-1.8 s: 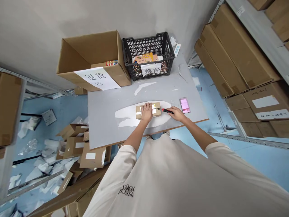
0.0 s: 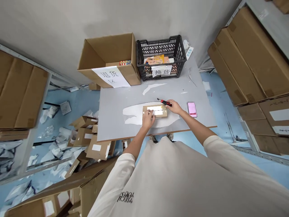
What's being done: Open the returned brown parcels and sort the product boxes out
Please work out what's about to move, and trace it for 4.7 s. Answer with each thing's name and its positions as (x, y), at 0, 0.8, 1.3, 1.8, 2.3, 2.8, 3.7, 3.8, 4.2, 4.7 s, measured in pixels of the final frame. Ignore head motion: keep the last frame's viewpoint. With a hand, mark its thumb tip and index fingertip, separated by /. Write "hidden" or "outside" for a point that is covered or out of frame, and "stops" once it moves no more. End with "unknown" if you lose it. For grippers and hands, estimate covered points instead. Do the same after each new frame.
small brown cardboard parcel: (155, 112) (159, 109) (158, 109) (155, 112) (155, 111) (154, 111) (155, 112) (155, 112) (156, 112) (160, 115)
red and black utility knife: (165, 102) (171, 107) (172, 106) (175, 111) (173, 109) (177, 113) (178, 110) (182, 107) (173, 111) (175, 106)
left hand: (154, 115)/(153, 110) (161, 110)/(157, 104) (160, 119)/(166, 107) (160, 116)/(163, 111) (160, 116)/(163, 111) (160, 111)/(162, 106) (160, 111)/(161, 104) (161, 111)/(161, 104) (155, 117)/(151, 107) (152, 115)/(149, 109)
right hand: (166, 106)/(164, 102) (169, 110)/(171, 109) (170, 106)/(172, 106) (173, 110)/(174, 112) (173, 111)/(173, 111) (176, 112)/(177, 113) (178, 112)/(176, 108) (181, 110)/(181, 106) (172, 113)/(173, 111) (172, 107)/(174, 107)

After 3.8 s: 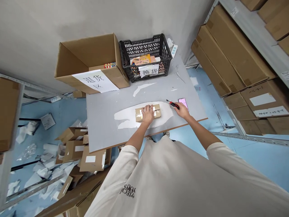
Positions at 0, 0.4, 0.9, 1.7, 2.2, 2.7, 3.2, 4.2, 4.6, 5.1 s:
small brown cardboard parcel: (148, 113) (149, 112) (154, 115) (152, 112) (153, 112) stops
red and black utility knife: (174, 105) (166, 109) (167, 105) (167, 108) (168, 106) (156, 111) (153, 113) (155, 112) (159, 112) (175, 108)
left hand: (154, 112)/(153, 104) (148, 118)/(143, 108) (145, 116)/(141, 111) (144, 118)/(140, 115) (145, 118)/(145, 115) (146, 120)/(148, 117) stops
right hand: (173, 107)/(172, 103) (165, 112)/(165, 109) (164, 106)/(166, 106) (165, 109)/(167, 109) (165, 105)/(166, 105) (156, 111)/(154, 110) (152, 113)/(152, 114) (155, 113)/(157, 114) (158, 113)/(161, 114) (176, 109)/(176, 109)

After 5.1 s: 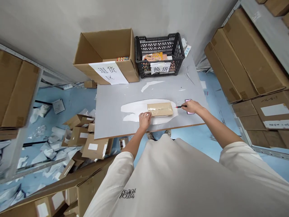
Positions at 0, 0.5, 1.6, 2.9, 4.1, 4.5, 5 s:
red and black utility knife: (182, 107) (180, 107) (179, 109) (177, 110) (178, 109) (183, 103) (165, 102)
left hand: (150, 116)/(152, 114) (163, 115)/(164, 109) (163, 115)/(163, 110) (160, 109)/(161, 103) (159, 108)/(161, 103) (159, 109)/(161, 104) (155, 117)/(158, 113)
right hand: (182, 108)/(182, 109) (182, 107)/(182, 109) (179, 110)/(179, 111) (179, 113)/(176, 111) (179, 111)/(176, 108) (184, 106)/(182, 102) (166, 105)/(165, 102)

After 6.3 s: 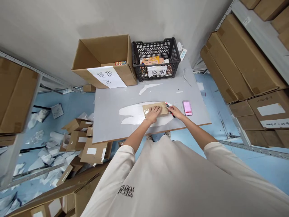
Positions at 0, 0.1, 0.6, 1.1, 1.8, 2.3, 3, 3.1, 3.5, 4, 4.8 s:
red and black utility knife: (170, 110) (170, 111) (173, 108) (171, 107) (176, 113) (176, 111) (172, 114) (173, 114) (172, 112) (175, 109) (178, 109)
left hand: (155, 118)/(162, 107) (156, 117)/(161, 107) (155, 117)/(160, 110) (155, 117)/(160, 111) (156, 117)/(161, 111) (158, 116)/(161, 108) (158, 112)/(160, 105) (158, 111)/(160, 105) (158, 110)/(159, 105) (158, 111)/(159, 105) (147, 116)/(145, 110)
right hand: (166, 107)/(168, 109) (166, 108)/(168, 110) (173, 110)/(173, 110) (170, 108)/(170, 108) (174, 114)/(173, 114) (175, 112)/(174, 113) (175, 116)/(171, 112) (175, 117)/(172, 112) (174, 115)/(171, 110) (176, 111)/(174, 107) (178, 112)/(179, 111)

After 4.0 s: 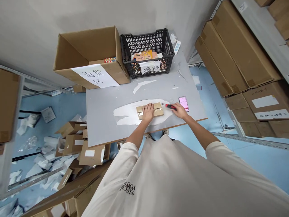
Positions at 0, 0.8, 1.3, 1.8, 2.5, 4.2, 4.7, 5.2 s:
red and black utility knife: (171, 107) (174, 106) (174, 106) hidden hidden (176, 110) stops
left hand: (153, 109)/(154, 104) (142, 116)/(140, 109) (138, 116)/(138, 113) (140, 116)/(141, 116) (144, 122)/(150, 111) (147, 122)/(140, 105) stops
right hand: (172, 109)/(170, 105) (174, 109)/(175, 108) (170, 105)/(169, 104) (160, 99)/(160, 98) (157, 107)/(154, 96) (147, 116)/(145, 115) (149, 115)/(148, 116) (153, 107)/(153, 106)

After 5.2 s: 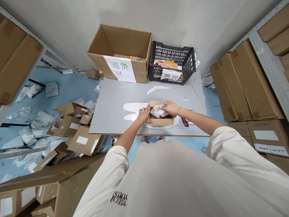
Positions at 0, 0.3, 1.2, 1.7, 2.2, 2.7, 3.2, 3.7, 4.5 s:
small brown cardboard parcel: (161, 113) (161, 113) (160, 114) (161, 113) (160, 112) (150, 104) (127, 105) stops
white foam wrapping sheet: (158, 111) (168, 91) (183, 97) stops
pink product box: (160, 113) (173, 98) (175, 109) stops
left hand: (152, 124)/(152, 106) (151, 123)/(151, 106) (152, 123)/(149, 106) (152, 120)/(145, 106) (151, 116)/(150, 108) (140, 110)/(140, 105) (123, 115)/(123, 108) (130, 115)/(129, 109) (165, 113)/(167, 110)
right hand: (165, 111)/(164, 110) (180, 96)/(182, 94) (179, 111)/(182, 110) (172, 114)/(172, 113) (170, 112)/(170, 114) (162, 108)/(162, 105) (140, 107)/(140, 104) (142, 108)/(139, 108) (189, 108)/(189, 103)

